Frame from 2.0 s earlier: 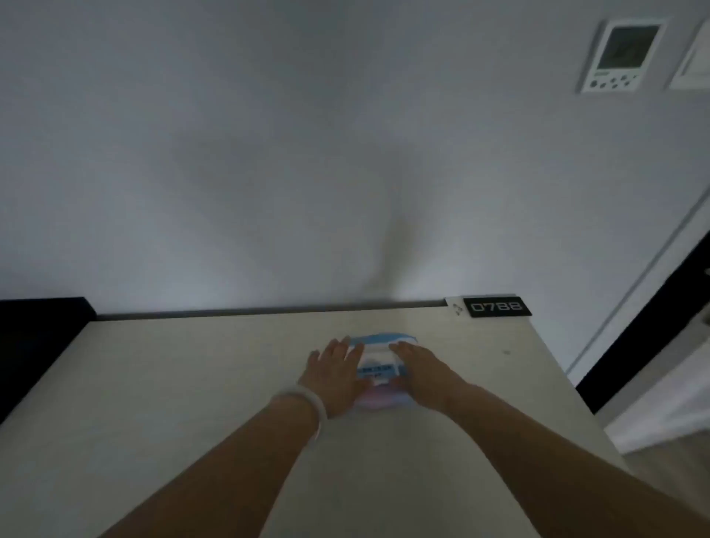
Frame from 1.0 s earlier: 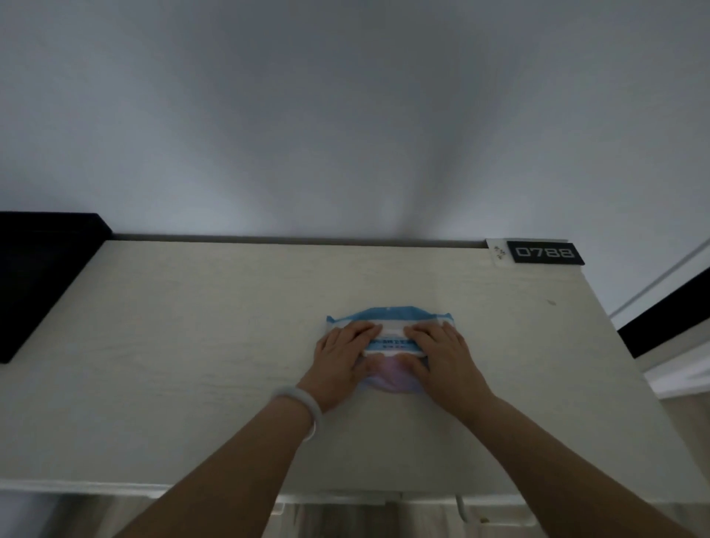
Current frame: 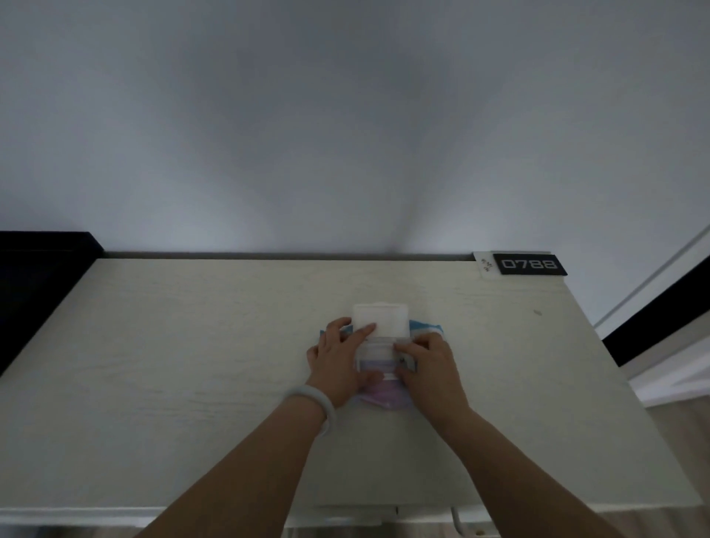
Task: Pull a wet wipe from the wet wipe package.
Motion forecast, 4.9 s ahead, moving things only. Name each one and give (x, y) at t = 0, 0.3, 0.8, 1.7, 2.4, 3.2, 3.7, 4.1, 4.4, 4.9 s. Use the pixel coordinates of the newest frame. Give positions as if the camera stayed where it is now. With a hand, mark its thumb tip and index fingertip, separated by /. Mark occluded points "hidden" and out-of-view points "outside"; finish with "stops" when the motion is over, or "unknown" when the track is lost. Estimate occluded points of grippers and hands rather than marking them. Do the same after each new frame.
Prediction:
white wet wipe: hidden hidden hidden hidden hidden (378, 352) (425, 311) (466, 361) (477, 374) (477, 374)
left hand: (381, 373)/(374, 321) (380, 383)/(367, 346) (382, 359)/(367, 341) (370, 362)/(361, 354) (370, 359)/(361, 349) (371, 357)/(362, 343) (371, 355)/(359, 325) (367, 346)/(368, 346) (371, 348)/(370, 350) (363, 355)/(364, 351)
right hand: (399, 371)/(397, 349) (396, 369)/(403, 348) (395, 363)/(388, 343) (391, 399)/(388, 378) (393, 349)/(391, 355) (393, 351)/(393, 359) (450, 312)/(437, 319) (492, 339)/(483, 335) (422, 361)/(411, 350) (400, 384)/(381, 373)

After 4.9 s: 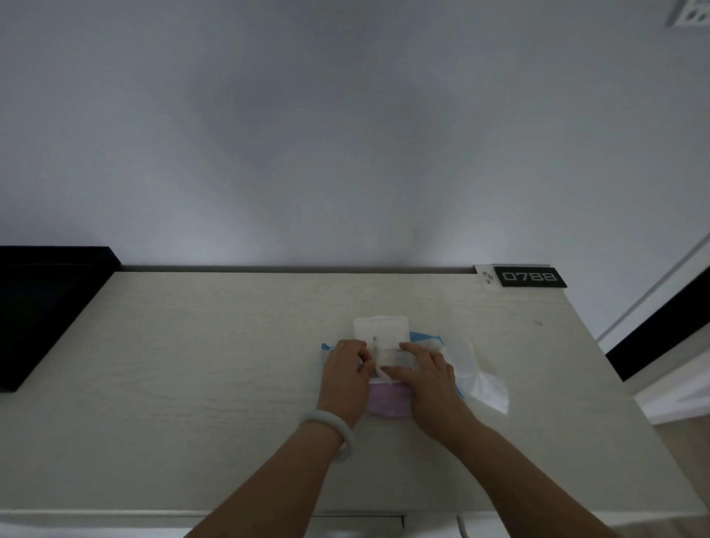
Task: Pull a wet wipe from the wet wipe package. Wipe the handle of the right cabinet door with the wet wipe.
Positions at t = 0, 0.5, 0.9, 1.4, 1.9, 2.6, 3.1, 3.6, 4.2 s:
blue and pink wet wipe package: (389, 373) (388, 372) (389, 372) (389, 371) (366, 354) (368, 335) (367, 309) stops
white wet wipe: (477, 378) (477, 378) (477, 378) (477, 378) (477, 378) (477, 378) (443, 355) (460, 413) outside
left hand: (369, 364)/(370, 359) (369, 362)/(369, 357) (380, 372)/(376, 363) (389, 405)/(388, 374) (354, 362)/(349, 347) (361, 365)/(347, 345) (422, 347)/(414, 339) (416, 375)/(416, 365) (449, 471)/(437, 469)
right hand: (405, 392)/(387, 381) (405, 400)/(381, 377) (418, 368)/(407, 348) (406, 357)/(402, 337) (389, 360)/(369, 339) (436, 367)/(450, 338) (437, 352)/(446, 352) (446, 375)/(455, 387) (481, 506)/(460, 491)

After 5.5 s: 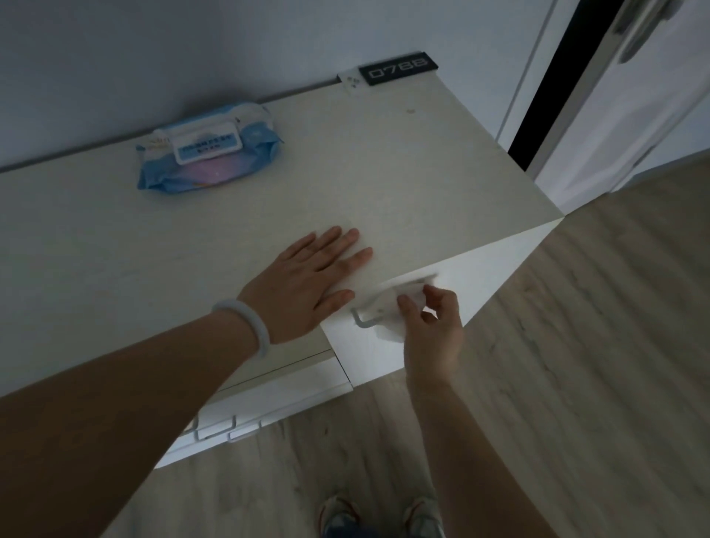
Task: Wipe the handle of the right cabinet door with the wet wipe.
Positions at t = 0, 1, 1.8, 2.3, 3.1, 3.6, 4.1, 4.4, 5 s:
white wet wipe: (397, 311) (376, 326) (360, 303) (358, 313) (348, 310) (359, 318) (359, 324) (360, 327) (387, 319)
left hand: (349, 288)/(363, 246) (348, 289)/(362, 245) (348, 289)/(362, 245) (349, 289)/(362, 246) (350, 289)/(363, 246) (340, 308)/(362, 247) stops
right hand: (406, 294)/(420, 288) (378, 318)/(379, 318) (376, 318)/(378, 313) (368, 318)/(371, 319) (361, 329)/(364, 325) (354, 325)/(360, 323) (357, 326)/(363, 324) (364, 325)/(367, 323) (395, 314)/(388, 308)

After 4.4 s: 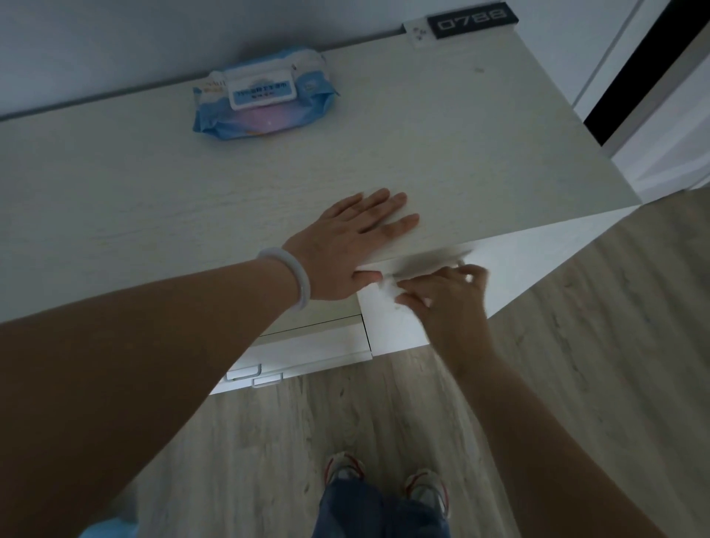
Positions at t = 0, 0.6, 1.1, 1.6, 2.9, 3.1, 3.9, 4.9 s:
white wet wipe: (405, 288) (432, 287) (458, 280) (437, 294) (427, 284) (419, 284) (404, 287) (426, 280)
right hand: (401, 292)/(403, 291) (433, 286)/(427, 279) (472, 274)/(462, 259) (461, 284)/(462, 268) (450, 273)/(450, 284) (426, 278)/(424, 289) (411, 286)/(413, 292) (438, 279)/(437, 280)

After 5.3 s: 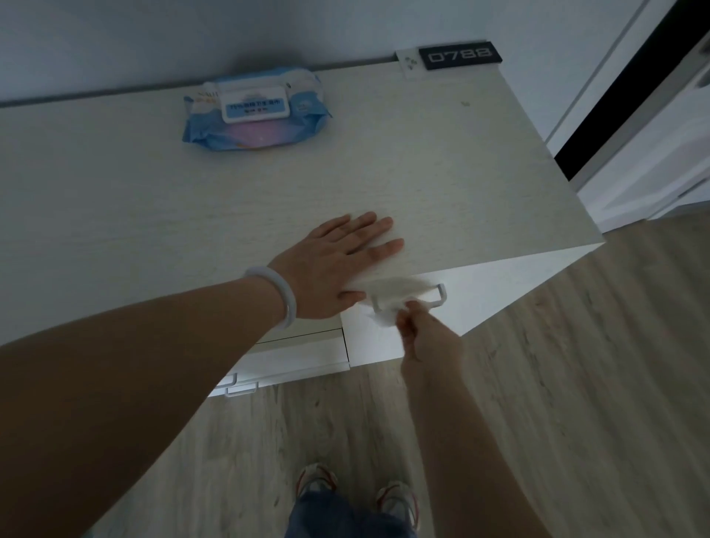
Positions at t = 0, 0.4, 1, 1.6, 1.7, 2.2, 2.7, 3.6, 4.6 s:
white wet wipe: (395, 305) (394, 302) (382, 306) (446, 291) (435, 292) (432, 292) (404, 303) (358, 312) (400, 304)
right hand: (404, 304)/(401, 304) (411, 308)/(407, 305) (393, 308)/(394, 309) (454, 291)/(456, 293) (445, 288)/(448, 293) (440, 287)/(445, 292) (411, 303)/(413, 306) (362, 304)/(366, 302) (407, 303)/(410, 301)

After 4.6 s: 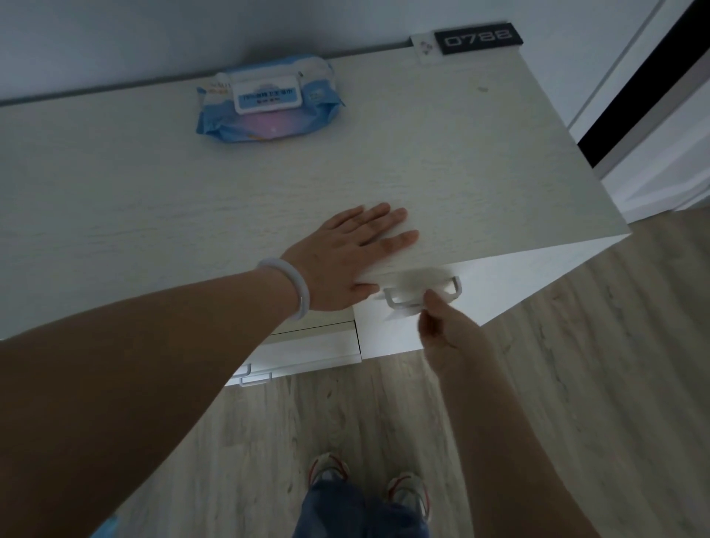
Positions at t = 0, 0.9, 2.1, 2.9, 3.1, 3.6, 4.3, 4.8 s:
white wet wipe: (414, 297) (428, 303) (457, 299) (419, 309) (410, 308) (445, 298) (392, 306) (435, 312)
right hand: (421, 296)/(424, 294) (426, 296)/(428, 297) (453, 289)/(474, 321) (414, 298)/(418, 323) (409, 298)/(415, 325) (445, 289)/(451, 318) (392, 297)/(390, 321) (429, 307)/(430, 313)

